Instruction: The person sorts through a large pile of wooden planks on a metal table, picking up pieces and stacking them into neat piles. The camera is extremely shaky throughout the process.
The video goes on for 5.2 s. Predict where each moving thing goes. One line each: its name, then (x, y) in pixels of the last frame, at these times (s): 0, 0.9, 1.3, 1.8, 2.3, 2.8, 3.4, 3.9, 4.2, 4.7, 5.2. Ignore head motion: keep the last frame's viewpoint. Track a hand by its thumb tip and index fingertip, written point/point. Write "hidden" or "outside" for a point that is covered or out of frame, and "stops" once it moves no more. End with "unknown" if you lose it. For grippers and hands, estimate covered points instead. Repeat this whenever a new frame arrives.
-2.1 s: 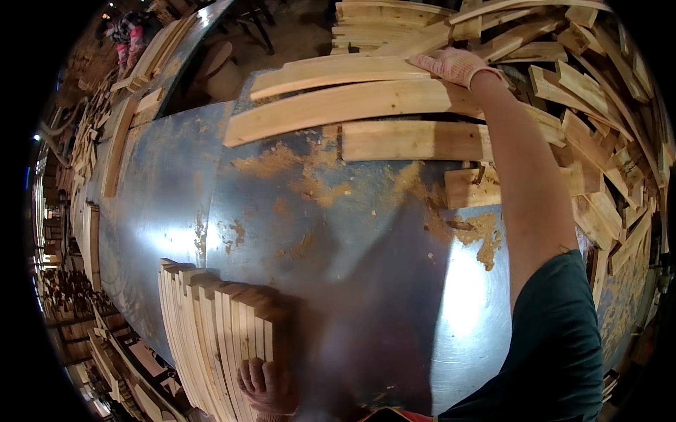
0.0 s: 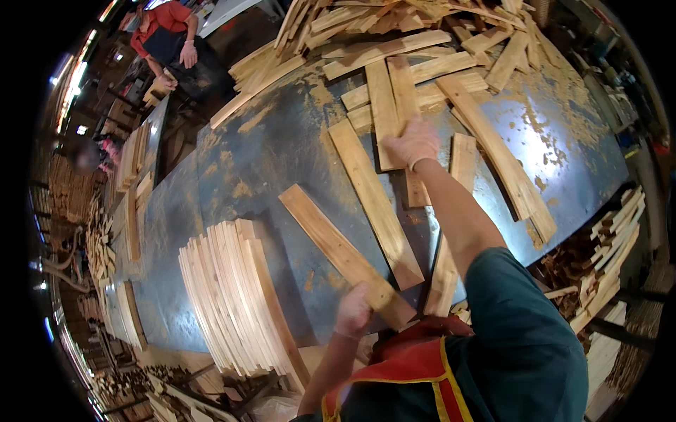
stack of wooden planks: hidden hidden hidden hidden (276, 292) (276, 292) (286, 294) (288, 284) stops
wooden plank: (346, 256) (282, 288) hidden hidden hidden hidden hidden hidden hidden hidden hidden
wooden plank: (375, 204) (375, 204) (346, 239) (278, 261) hidden hidden hidden hidden hidden hidden hidden
pair of wooden planks: (383, 114) (364, 118) (364, 118) (368, 103) (335, 155) (314, 278) hidden hidden hidden hidden hidden
long wooden plank: (494, 153) (494, 153) (494, 153) (479, 132) (485, 163) (329, 266) hidden hidden hidden hidden hidden
wooden plank: (386, 53) (386, 53) (386, 53) (386, 53) (386, 53) (386, 53) (386, 53) (324, 141) (213, 114) (229, 162) (323, 190)
wooden plank: hidden hidden hidden hidden (388, 52) (388, 52) (388, 52) (373, 56) (385, 73) (392, 78) (439, 97)
wooden plank: (417, 76) (417, 76) (417, 76) (417, 76) (417, 76) (417, 76) (406, 88) (380, 64) stops
wooden plank: hidden hidden hidden hidden hidden hidden (257, 92) (257, 92) (257, 92) (257, 92) (328, 106)
left hand: (367, 290)/(376, 281) (306, 340)/(279, 327) (344, 292)/(347, 282) (363, 152)/(330, 130) (312, 197)/(329, 189) (328, 335)/(304, 323) (286, 286)/(255, 267) (296, 189)/(276, 173) (222, 148)/(203, 148) (229, 201)/(224, 200) (318, 187)/(327, 179)
right hand: (390, 137)/(414, 125) (309, 294)/(313, 271) (366, 260)/(365, 240) (495, 169)/(505, 138) (496, 171)/(479, 166) (343, 331)/(354, 307) (381, 121)/(385, 112) (432, 63)/(426, 45) (445, 77)/(436, 64) (455, 89)/(452, 67) (322, 144)/(330, 127)

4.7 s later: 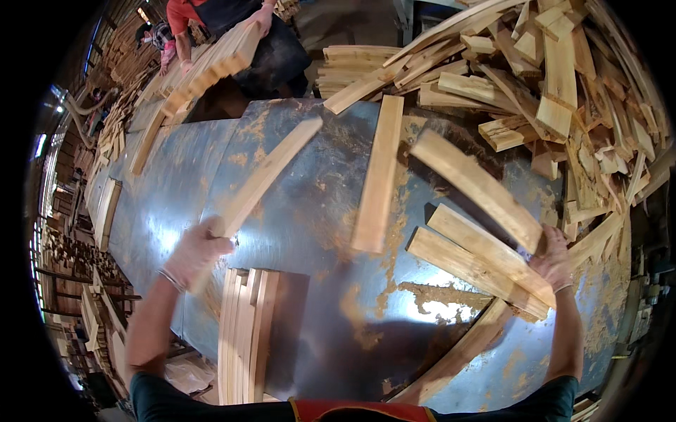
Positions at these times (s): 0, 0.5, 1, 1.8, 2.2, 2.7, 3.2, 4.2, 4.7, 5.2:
stack of wooden planks: (247, 335) (247, 335) (247, 335) (247, 335) (247, 335) (247, 335) (262, 332) (258, 326) stops
wooden plank: (459, 353) (459, 353) (459, 353) (396, 326) (393, 338) (350, 348) hidden hidden hidden hidden
wooden plank: (254, 190) (339, 251) (303, 314) hidden hidden hidden hidden hidden hidden hidden
wooden plank: (481, 190) (508, 246) (508, 246) (508, 246) (485, 256) (360, 344) hidden hidden hidden hidden
wooden plank: (491, 253) (491, 253) (491, 253) (491, 253) (506, 305) (369, 382) hidden hidden hidden hidden
wooden plank: (378, 174) (388, 171) (318, 329) hidden hidden hidden hidden hidden hidden hidden
wooden plank: hidden hidden hidden (589, 243) (589, 243) (589, 243) (589, 243) (525, 313) (462, 319) (449, 343)
left hand: (229, 247)/(226, 233) (330, 285)/(345, 274) (288, 381)/(277, 358) (386, 398)/(377, 363) (379, 392)/(380, 370) (345, 379)/(332, 353) (282, 376)/(263, 352) (465, 372)/(473, 336) (412, 388)/(394, 358) (417, 394)/(419, 379)
right hand: (528, 252)/(542, 227) (364, 233)/(385, 214) (320, 373)/(334, 339) (459, 341)/(467, 322) (497, 328)/(512, 291) outside/(338, 407) (440, 399)/(448, 378) (563, 265)/(566, 251) (560, 224)/(560, 230) (523, 304)/(521, 297)

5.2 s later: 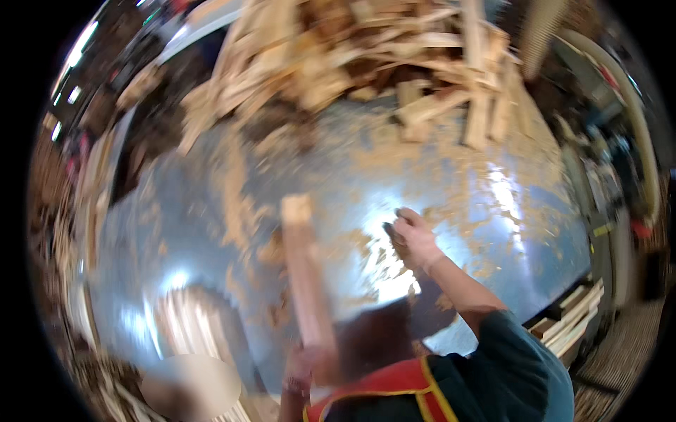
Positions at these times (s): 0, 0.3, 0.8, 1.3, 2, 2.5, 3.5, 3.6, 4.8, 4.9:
stack of wooden planks: (199, 343) (199, 343) (215, 357) (228, 351) (173, 340) (216, 346) (179, 337) (177, 337) (153, 340) (154, 339)
wooden plank: (308, 285) (243, 314) (245, 351) hidden hidden hidden hidden hidden hidden hidden
left hand: (318, 345)/(322, 331) (272, 376)/(250, 360) (233, 410)/(237, 399) (225, 357)/(228, 356) (161, 346)/(156, 328) (194, 360)/(191, 349) (163, 342)/(167, 338) (160, 340)/(163, 336) (137, 331)/(135, 326) (140, 334)/(137, 331)
right hand: (395, 225)/(394, 219) (365, 320)/(361, 311) (242, 351)/(247, 346) (238, 342)/(254, 317) (178, 355)/(156, 318) (260, 350)/(263, 328) (197, 358)/(211, 333) (196, 359)/(206, 333) (164, 305)/(170, 284) (158, 296)/(157, 276)

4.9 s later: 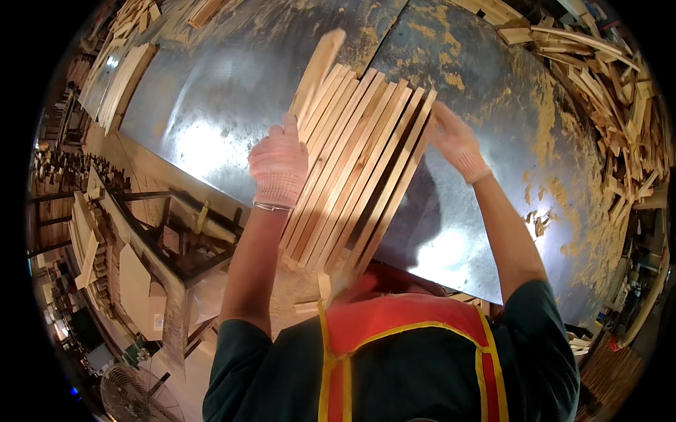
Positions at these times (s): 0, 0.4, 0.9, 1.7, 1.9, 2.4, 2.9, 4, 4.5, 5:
stack of wooden planks: (357, 174) (345, 170) (342, 167) (329, 166) (321, 163) (310, 166) (316, 163) (338, 169) (331, 176) (336, 187)
wooden plank: (304, 111) (295, 152) (295, 138) (249, 135) (278, 157) (402, 171) (410, 152) (372, 176) (372, 176) hidden
left hand: (310, 149)/(293, 140) (354, 195)/(339, 178) (299, 167)/(287, 142) (257, 124)/(245, 100) (283, 135)/(278, 121) (258, 204)/(234, 173) (241, 201)/(246, 182) (352, 240)/(333, 199) (333, 224)/(326, 190) (397, 216)/(411, 190)
right hand: (426, 128)/(433, 106) (396, 79)/(406, 61) (396, 85)/(391, 63) (360, 185)/(393, 164) (352, 187)/(372, 156) (394, 185)/(390, 174) (411, 169)/(409, 148) (430, 262)/(430, 241) (474, 326)/(476, 315) (474, 327)/(479, 316)

